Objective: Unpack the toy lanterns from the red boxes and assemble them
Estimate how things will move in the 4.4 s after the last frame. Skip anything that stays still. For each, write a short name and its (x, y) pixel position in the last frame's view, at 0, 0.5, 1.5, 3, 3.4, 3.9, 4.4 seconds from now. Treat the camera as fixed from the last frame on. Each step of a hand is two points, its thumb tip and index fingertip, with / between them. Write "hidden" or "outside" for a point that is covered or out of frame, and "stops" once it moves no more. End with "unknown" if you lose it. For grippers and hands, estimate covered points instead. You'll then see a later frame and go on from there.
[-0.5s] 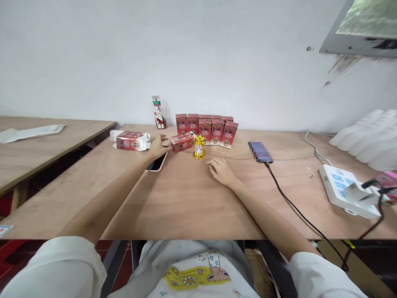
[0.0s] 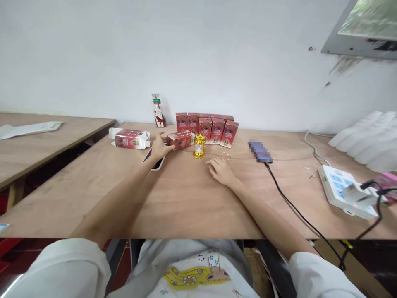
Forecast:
red lantern box: (181, 140) (173, 140) (197, 164) (202, 159) (229, 146) (228, 143) (223, 152)
black toy lantern: hidden hidden (186, 158) (183, 154) (184, 154) (179, 156) (177, 154)
left hand: (174, 147)/(164, 133) (161, 142)/(149, 133) (163, 154)/(169, 152) (172, 152)/(171, 153) (170, 152)/(170, 154) (179, 142)/(178, 147) (204, 164)/(201, 156)
right hand: (211, 167)/(205, 166) (203, 170)/(206, 154) (200, 173)/(203, 157) (214, 165)/(213, 150) (234, 158)/(241, 144) (216, 155)/(220, 150) (212, 163)/(207, 158)

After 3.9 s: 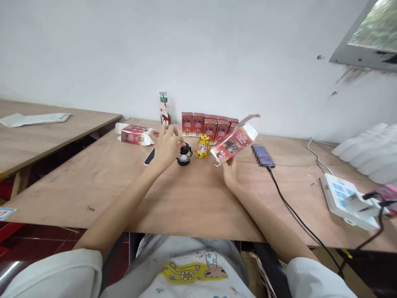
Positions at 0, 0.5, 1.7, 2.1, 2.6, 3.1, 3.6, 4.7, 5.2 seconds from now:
red lantern box: (233, 145) (227, 153) (223, 152) (218, 154) (217, 157) (219, 159) (217, 159) (218, 160) (137, 112)
left hand: (184, 141)/(183, 146) (208, 163)/(206, 156) (202, 164)/(209, 156) (208, 172)/(206, 157) (208, 171)/(206, 155) (211, 177)/(211, 159) (212, 176)/(207, 160) (212, 195)/(218, 175) (151, 152)/(137, 131)
right hand: (220, 156)/(224, 151) (216, 164)/(211, 159) (216, 164)/(214, 157) (212, 169)/(209, 160) (230, 156)/(217, 154) (227, 157)/(218, 157) (227, 157)/(218, 156) (223, 157)/(219, 155) (221, 156)/(209, 162)

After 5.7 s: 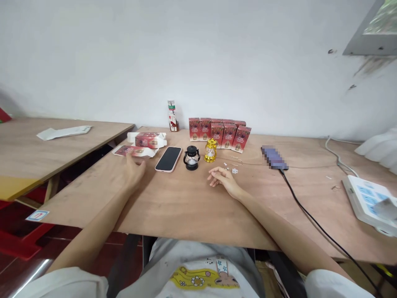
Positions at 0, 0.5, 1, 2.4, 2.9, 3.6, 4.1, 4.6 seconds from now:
red lantern box: (140, 140) (134, 151) stops
black toy lantern: (192, 158) (194, 157) (202, 166) (205, 165) (199, 167) (199, 168) stops
right hand: (211, 173)/(211, 174) (210, 177)/(209, 168) (207, 180)/(208, 175) (228, 160)/(228, 170) (216, 168)/(215, 166) (206, 181)/(210, 171) (206, 181)/(210, 170) (207, 181)/(210, 168)

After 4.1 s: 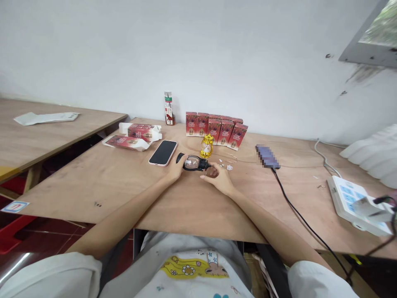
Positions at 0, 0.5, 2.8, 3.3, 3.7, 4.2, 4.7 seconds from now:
black toy lantern: (194, 162) (192, 162) (192, 164) (194, 166) (194, 171) stops
small white battery cover: hidden hidden (193, 164) (196, 166) (198, 175) hidden hidden
left hand: (187, 154)/(185, 160) (187, 155)/(185, 160) (197, 166)/(193, 156) (197, 169)/(198, 159) (198, 172)/(204, 166) stops
right hand: (201, 177)/(205, 166) (202, 176)/(206, 164) (231, 162)/(231, 159) (225, 159)/(224, 156) (201, 174)/(201, 174) (202, 173)/(203, 174) (204, 174)/(205, 175)

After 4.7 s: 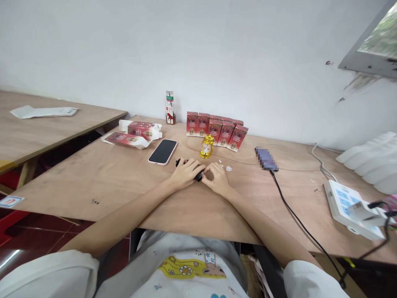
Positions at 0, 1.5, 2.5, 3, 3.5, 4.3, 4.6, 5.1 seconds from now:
right hand: (204, 174)/(205, 175) (203, 179)/(204, 177) (215, 166)/(216, 162) (204, 172)/(203, 169) (203, 174)/(202, 173) (205, 174)/(203, 177) (203, 176)/(199, 168) (202, 175)/(197, 168)

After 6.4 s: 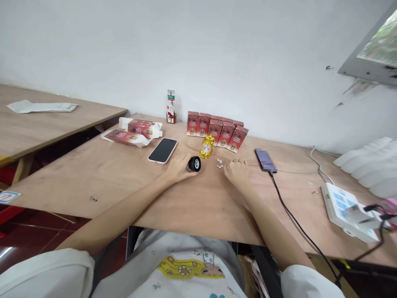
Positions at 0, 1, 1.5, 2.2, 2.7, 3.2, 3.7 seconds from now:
black toy lantern: (194, 164) (197, 171) (198, 171) (198, 171) (197, 169) (191, 162) (192, 161)
left hand: (197, 170)/(196, 159) (201, 177)/(203, 166) (201, 179)/(204, 166) (201, 178)/(203, 166) (200, 176)/(201, 163) (197, 168)/(203, 162) (197, 165)/(204, 163)
right hand: (227, 166)/(231, 166) (205, 172)/(202, 171) stops

